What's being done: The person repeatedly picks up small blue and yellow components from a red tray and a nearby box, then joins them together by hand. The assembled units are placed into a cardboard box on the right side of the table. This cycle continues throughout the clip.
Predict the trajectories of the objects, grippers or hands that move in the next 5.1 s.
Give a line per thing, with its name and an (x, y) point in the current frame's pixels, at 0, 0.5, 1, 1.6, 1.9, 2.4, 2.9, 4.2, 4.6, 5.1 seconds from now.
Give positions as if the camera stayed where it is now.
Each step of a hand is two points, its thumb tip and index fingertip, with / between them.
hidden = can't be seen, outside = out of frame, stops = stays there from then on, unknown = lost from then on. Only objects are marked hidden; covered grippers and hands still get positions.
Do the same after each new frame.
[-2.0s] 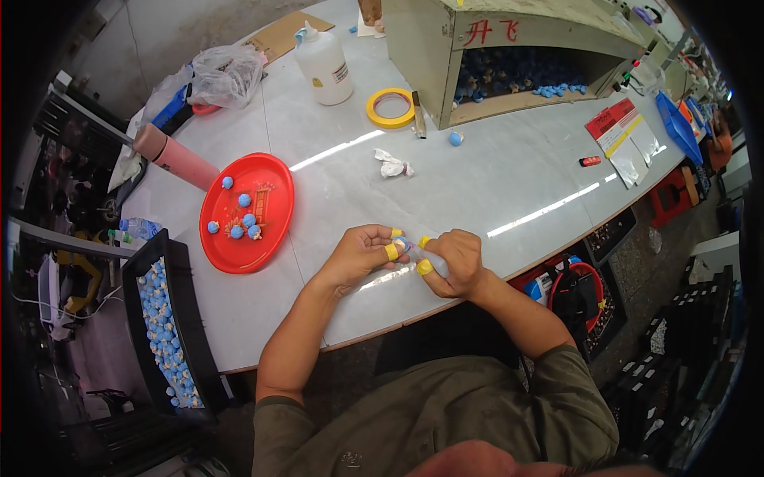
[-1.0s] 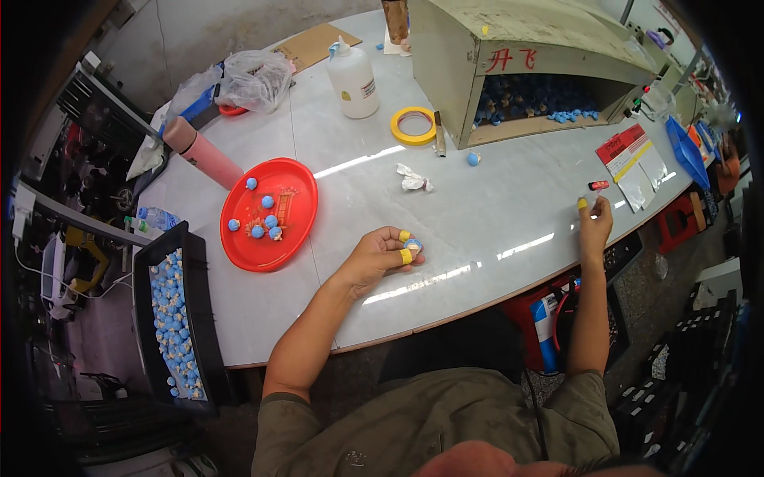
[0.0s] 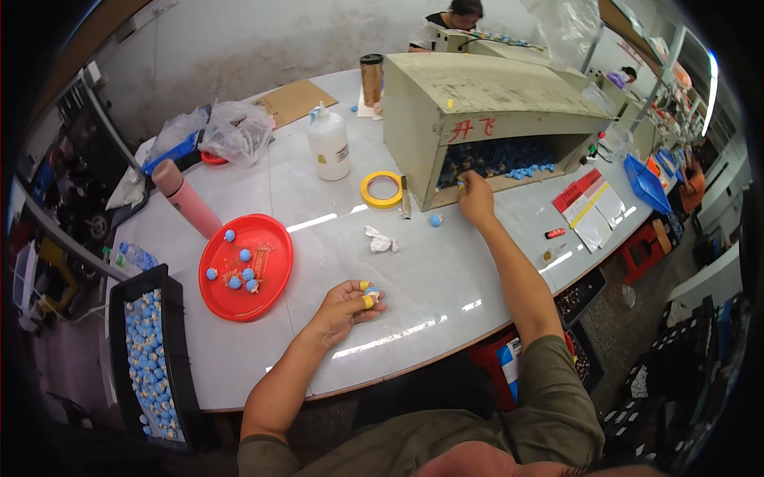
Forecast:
blue toy figure head: (372, 296) (360, 275) (361, 274) (361, 275) (365, 275) (368, 274) (371, 277) (371, 281) (372, 281) hidden
left hand: (373, 295)/(371, 286) (362, 277)/(358, 272) (360, 275)/(357, 271) (357, 276)/(355, 273) (360, 279)/(361, 274) (360, 278)/(366, 272) (365, 279)/(369, 274) (365, 280)/(369, 281) stops
right hand: (463, 189)/(462, 181) (375, 280)/(371, 272) (375, 278)/(373, 267) (377, 280)/(372, 267) (378, 278)/(375, 264) (382, 276)/(378, 263) (385, 281)/(378, 267) (380, 284)/(377, 273) (372, 284)/(374, 278) (368, 275)/(377, 283)

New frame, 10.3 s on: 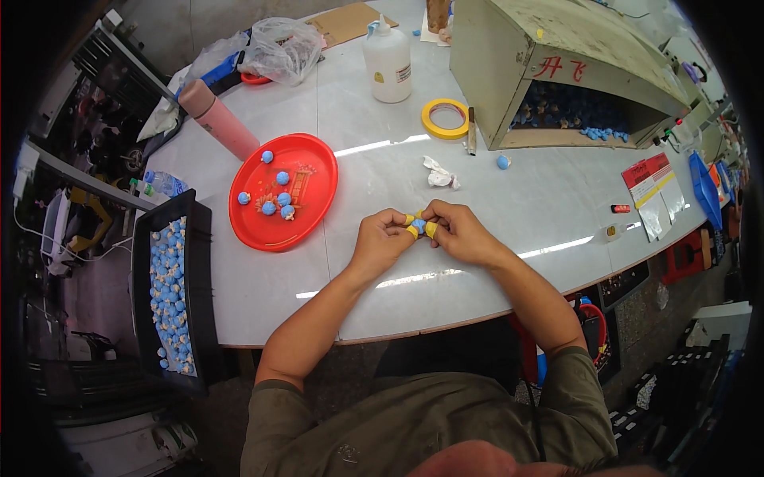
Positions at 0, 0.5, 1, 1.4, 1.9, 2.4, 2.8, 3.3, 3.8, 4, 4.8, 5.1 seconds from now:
left hand: (413, 231)/(413, 223) (409, 224)/(412, 217) (413, 228)/(414, 222) (413, 227)/(413, 221) (413, 224)/(412, 217) (413, 228)/(413, 221) (413, 228)/(412, 222) (410, 223)/(412, 217) (406, 215)/(410, 208) (407, 215)/(411, 209) (412, 225)/(414, 216) (412, 224)/(415, 217)
right hand: (437, 232)/(425, 222) (433, 226)/(420, 217) (434, 230)/(422, 222) (434, 229)/(423, 218) (436, 226)/(422, 214) (437, 229)/(425, 220) (436, 227)/(425, 221) (431, 226)/(422, 218) (424, 222)/(418, 221) stops

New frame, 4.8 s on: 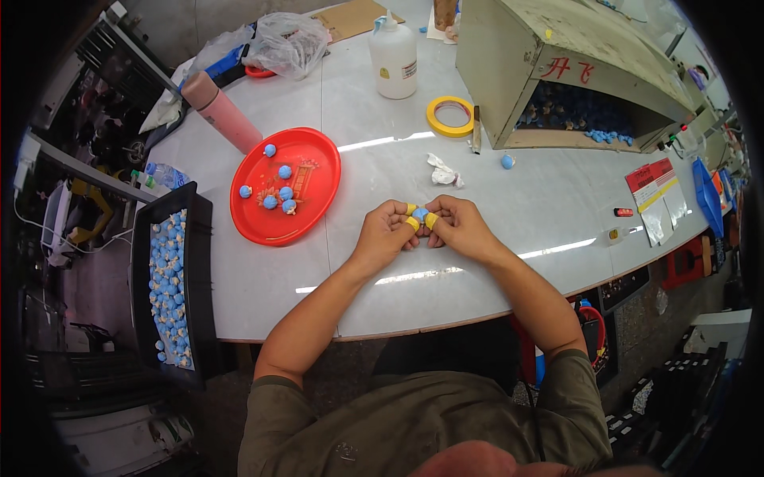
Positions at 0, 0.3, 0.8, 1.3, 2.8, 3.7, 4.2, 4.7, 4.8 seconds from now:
small clear glue bottle: (614, 235) (614, 235) (614, 235) (614, 235) (614, 235) (614, 235) (610, 230) (481, 226) (476, 231)
blue toy figure head: (420, 216) (420, 216) (419, 214) (419, 212) (293, 184) stops
blue toy figure head: (507, 161) (507, 161) (507, 161) (507, 161) (509, 163) (419, 217) (431, 238) stops
left hand: (414, 222)/(417, 213) (415, 221)/(417, 214) (415, 219)/(418, 212) (412, 218)/(416, 212) (390, 195)/(398, 187) (416, 218)/(416, 210) (428, 235)/(430, 226) stops
right hand: (427, 217)/(422, 216) (426, 216)/(421, 216) (429, 217)/(422, 215) (427, 217)/(420, 213) (508, 166)/(514, 152) (529, 227)/(543, 212) (600, 222)/(614, 224) (472, 230)/(475, 208) (465, 236)/(467, 216)

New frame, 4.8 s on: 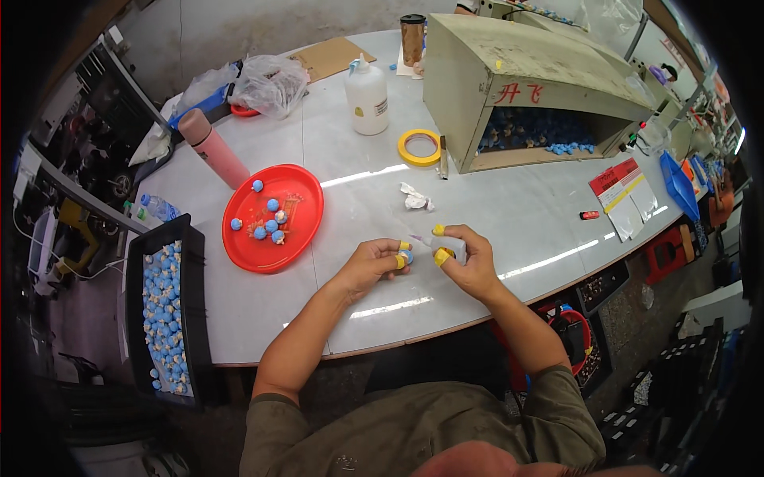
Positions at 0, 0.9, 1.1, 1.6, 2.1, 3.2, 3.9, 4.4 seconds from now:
small clear glue bottle: (449, 247) (440, 270) (439, 273) (435, 278) (435, 276) (495, 242) (561, 235) (595, 231)
right hand: (439, 253)/(439, 234) (428, 271)/(434, 259) (428, 273)/(434, 262) (424, 278)/(431, 269) (426, 275)/(433, 265) (487, 247)/(494, 231) (587, 223)/(596, 220) (558, 153)/(555, 144)

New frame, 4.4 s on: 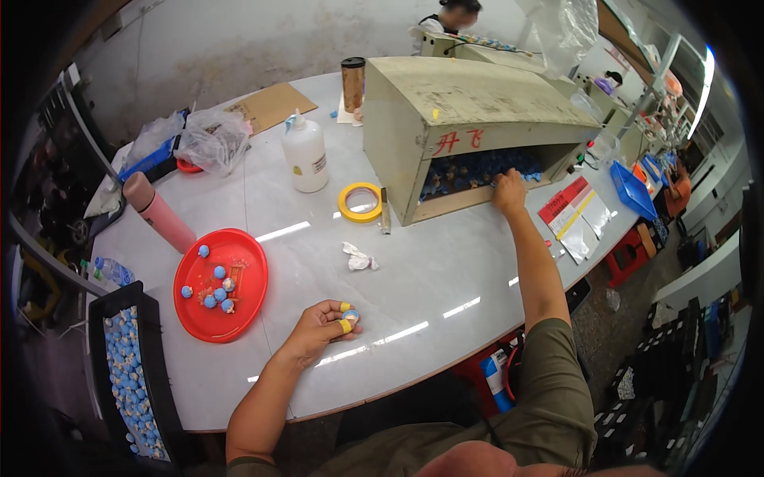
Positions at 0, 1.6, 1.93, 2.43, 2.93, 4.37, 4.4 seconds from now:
blue toy figure head: (351, 317) (343, 290) (347, 295) (350, 296) (353, 299) (353, 308) (353, 308)
left hand: (351, 321)/(352, 311) (335, 295)/(342, 285) (342, 299)/(344, 290) (345, 301)/(346, 291) (348, 302)/(349, 292) (347, 301)/(352, 300) (347, 301)/(352, 300)
right hand: (501, 186)/(497, 177) (357, 289)/(352, 280) (355, 294)/(351, 286) (360, 295)/(356, 288) (363, 299)/(357, 292) (352, 293)/(361, 303) (352, 293)/(361, 303)

